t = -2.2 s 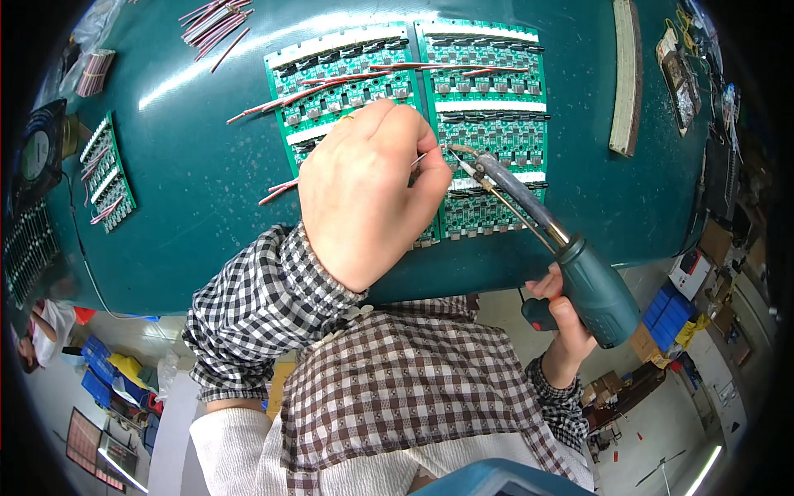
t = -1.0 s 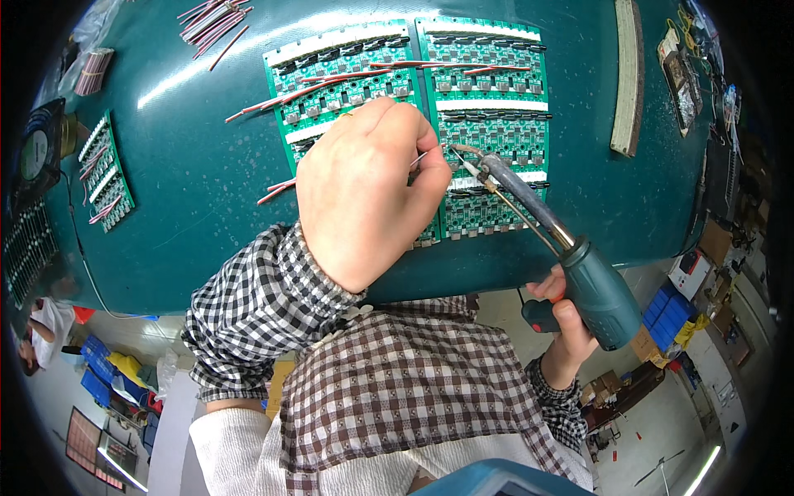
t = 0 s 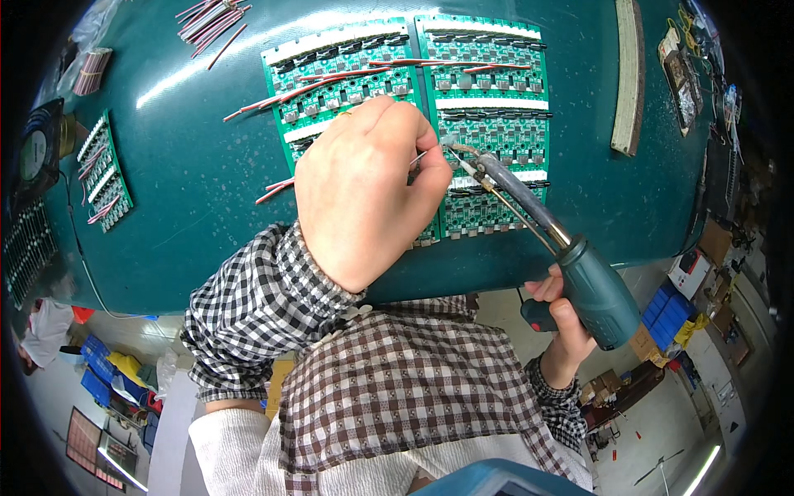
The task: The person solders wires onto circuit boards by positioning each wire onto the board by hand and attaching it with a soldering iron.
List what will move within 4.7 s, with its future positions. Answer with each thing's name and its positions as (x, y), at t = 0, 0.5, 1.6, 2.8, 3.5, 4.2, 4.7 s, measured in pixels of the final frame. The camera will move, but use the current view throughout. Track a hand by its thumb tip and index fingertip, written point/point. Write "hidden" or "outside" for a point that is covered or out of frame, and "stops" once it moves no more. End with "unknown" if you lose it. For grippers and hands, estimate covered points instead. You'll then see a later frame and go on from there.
teal soldering gun: (579, 263) (590, 263) (572, 224) (628, 225) (637, 200) (648, 248) (635, 247)
short red and white wire: (227, 46) (227, 46) (227, 46) (227, 46) (250, 39) (442, 153) (427, 145)
left hand: (419, 148)/(418, 146) (421, 145)/(417, 143) (401, 116)/(412, 104) (286, 54)/(302, 34) (237, 44)/(223, 46) (426, 154)/(429, 144) (432, 141)/(432, 133)
right hand: (550, 308)/(553, 261) (565, 301)/(561, 258) (569, 256)/(531, 215) (631, 268)/(582, 217) (645, 233)/(601, 196) (648, 298)/(624, 232) (640, 294)/(604, 236)

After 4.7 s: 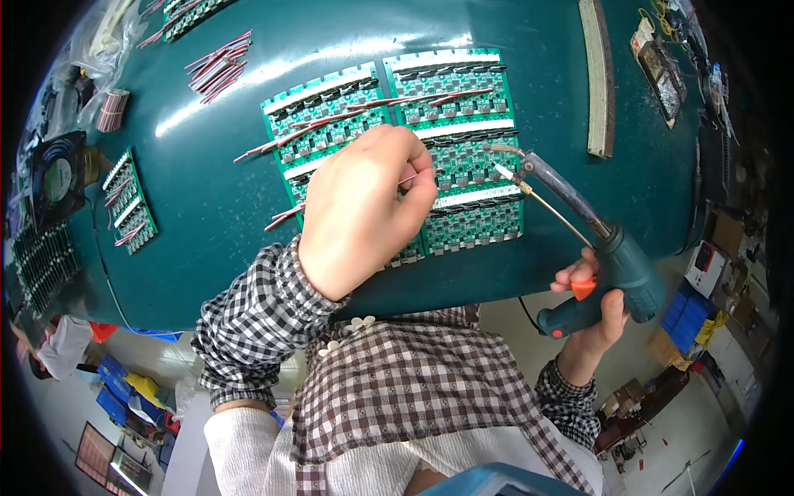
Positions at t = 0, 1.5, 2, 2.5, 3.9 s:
teal soldering gun: (615, 250) (585, 255) (583, 254) (586, 256) (582, 261)
right hand: (621, 293)/(588, 243) (570, 302)/(565, 259) (568, 304)/(564, 258) (570, 305)/(567, 257) (562, 308)/(558, 265)

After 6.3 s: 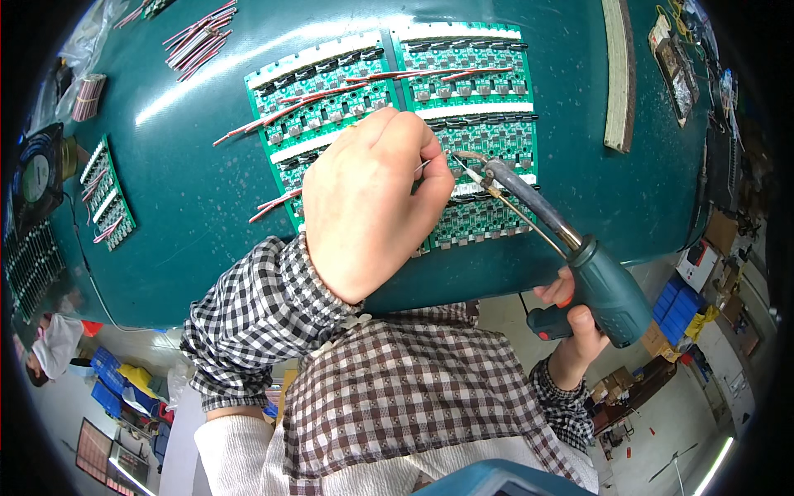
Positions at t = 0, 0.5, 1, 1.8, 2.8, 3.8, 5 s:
teal soldering gun: (593, 264) (591, 263) (590, 266) (643, 210) (612, 157) (593, 157) (634, 191)
short red and white wire: hidden hidden hidden hidden (223, 53) (196, 87) (330, 133)
right hand: (572, 314)/(563, 274) (575, 310)/(562, 260) (566, 315)/(563, 269) (654, 244)/(618, 191) (621, 180)/(587, 155) (599, 158)/(573, 132) (650, 226)/(603, 185)

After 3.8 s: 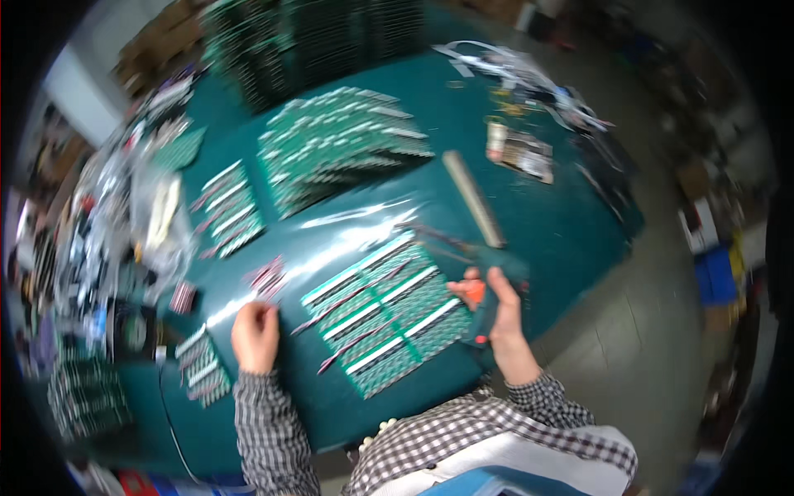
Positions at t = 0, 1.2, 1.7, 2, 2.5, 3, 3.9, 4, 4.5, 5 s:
teal soldering gun: (493, 270) (521, 268) (541, 286) (546, 290) (539, 300) (527, 312) (517, 321) stops
short red and white wire: (266, 308) (347, 318) (403, 329) (397, 322) (402, 323) stops
left hand: (272, 310)/(267, 312) (342, 325)/(338, 321) (388, 341)/(397, 330) (396, 322)/(395, 318) (405, 318)/(401, 315) stops
right hand: (494, 269)/(475, 266) (543, 276)/(504, 281) (560, 299)/(524, 300) (561, 308)/(529, 302) (546, 319)/(527, 311) (529, 341)/(518, 325) (516, 350)/(512, 329) stops

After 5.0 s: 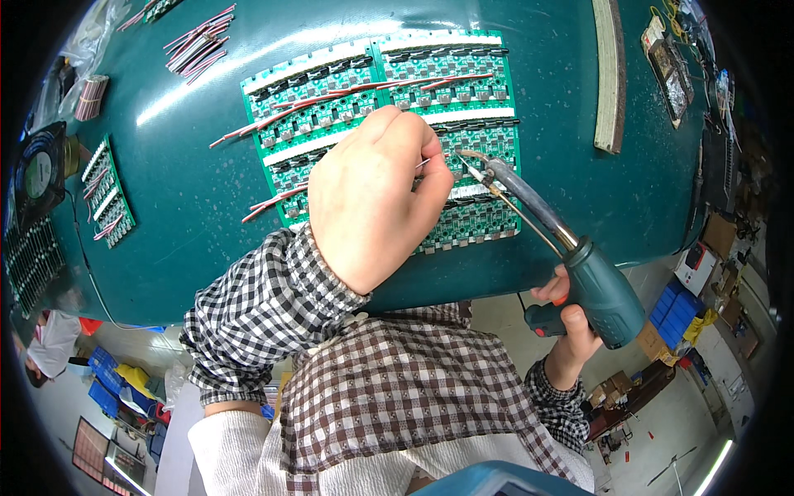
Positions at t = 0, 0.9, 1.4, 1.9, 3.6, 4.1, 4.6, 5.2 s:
teal soldering gun: (587, 265) (584, 266) (582, 265) (586, 267) (583, 268) (581, 269) (586, 271) (606, 272)

